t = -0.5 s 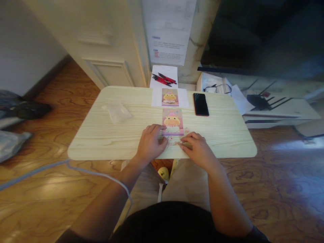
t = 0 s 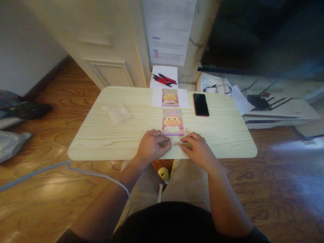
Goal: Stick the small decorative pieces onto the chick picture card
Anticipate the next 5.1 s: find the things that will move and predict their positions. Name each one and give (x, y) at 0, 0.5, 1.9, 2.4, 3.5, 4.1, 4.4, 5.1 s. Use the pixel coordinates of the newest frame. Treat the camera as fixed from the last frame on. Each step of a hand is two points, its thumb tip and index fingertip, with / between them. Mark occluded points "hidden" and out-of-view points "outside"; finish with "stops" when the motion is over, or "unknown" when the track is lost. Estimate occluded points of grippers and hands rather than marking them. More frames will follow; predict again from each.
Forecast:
tiny decorative sticker: hidden hidden (170, 129) (170, 129) (170, 129) (173, 127) (176, 125) (176, 127)
left hand: (170, 141)/(170, 142) (170, 142)/(168, 142) (165, 135)/(166, 130) stops
right hand: (182, 145)/(180, 141) (182, 145)/(181, 141) (172, 130)/(170, 130) (173, 130)/(171, 130) (172, 131)/(170, 130) (173, 129)/(171, 128) (178, 127)/(176, 126) (176, 129)/(175, 128)

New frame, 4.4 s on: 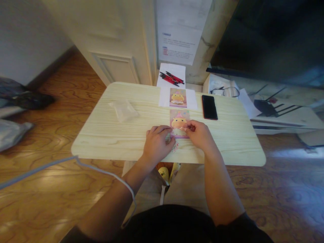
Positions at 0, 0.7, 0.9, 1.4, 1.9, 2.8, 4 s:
clear sheet of small stickers: (179, 144) (179, 144) (179, 144) (179, 144) (179, 144) (179, 144) (190, 145)
left hand: (173, 137)/(174, 131) (173, 138)/(174, 130) (174, 138)/(175, 130) (172, 137)/(175, 129) (173, 137)/(175, 129) (174, 139)/(177, 134) (180, 156)/(189, 146)
right hand: (186, 129)/(183, 128) (184, 131)/(182, 130) (184, 131)/(182, 130) (185, 132)/(185, 130) (185, 133)/(184, 131) (193, 145)/(190, 143) (199, 141)/(198, 138)

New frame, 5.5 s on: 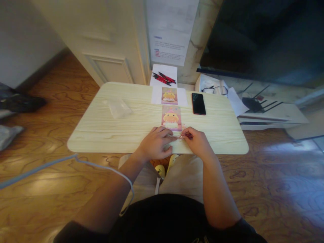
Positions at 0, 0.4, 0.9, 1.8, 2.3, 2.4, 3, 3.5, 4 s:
left hand: (172, 148)/(179, 139) (171, 148)/(178, 138) (167, 143)/(174, 136) (171, 150)/(180, 138) (171, 150)/(180, 138) (171, 150)/(180, 139) (169, 146)/(177, 137) (166, 138)/(169, 135) (167, 139)/(168, 138)
right hand: (186, 137)/(182, 135) (186, 137)/(182, 135) (191, 135)/(185, 133) (188, 135)/(185, 133) (186, 138)/(182, 137) (186, 137)/(182, 137) (189, 136)/(185, 134) (193, 138)/(188, 135) (188, 139)/(186, 137)

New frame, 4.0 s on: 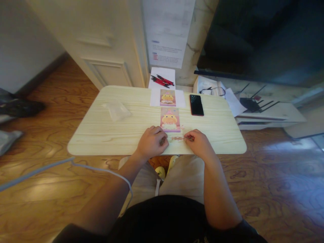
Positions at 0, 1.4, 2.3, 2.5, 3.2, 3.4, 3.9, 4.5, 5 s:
clear sheet of small stickers: (176, 138) (172, 139) (173, 139) (173, 139) (174, 138) (172, 139) (166, 139) (168, 139) (170, 140)
left hand: (166, 140)/(166, 139) (159, 140)/(165, 133) (154, 132)/(155, 127) (154, 132)/(154, 127) (161, 140)/(166, 138) (160, 140)/(164, 137) (157, 141)/(163, 136) (158, 143)/(163, 135) (164, 144)/(166, 141)
right hand: (187, 139)/(184, 138) (184, 141)/(183, 138) (190, 140)/(187, 134) (190, 140)/(187, 135) (186, 137)/(182, 129) (181, 141)/(179, 138) (166, 146)/(168, 143) (176, 142)/(174, 138) (175, 143)/(172, 140)

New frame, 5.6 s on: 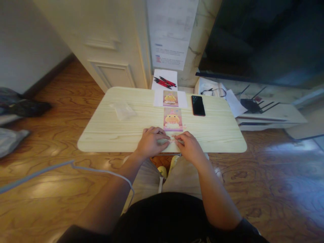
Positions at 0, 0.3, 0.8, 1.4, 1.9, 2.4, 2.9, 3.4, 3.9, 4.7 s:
right hand: (178, 142)/(175, 139) (187, 142)/(180, 139) (192, 136)/(187, 134) (187, 129)/(186, 129) (190, 132)/(188, 131) stops

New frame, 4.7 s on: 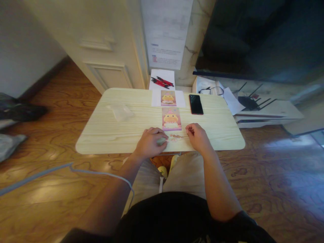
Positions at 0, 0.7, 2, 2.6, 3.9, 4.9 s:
right hand: (189, 132)/(186, 129) (187, 137)/(182, 135) (178, 137)/(177, 134) (184, 137)/(183, 134) (182, 136)/(179, 134) (180, 133)/(178, 133)

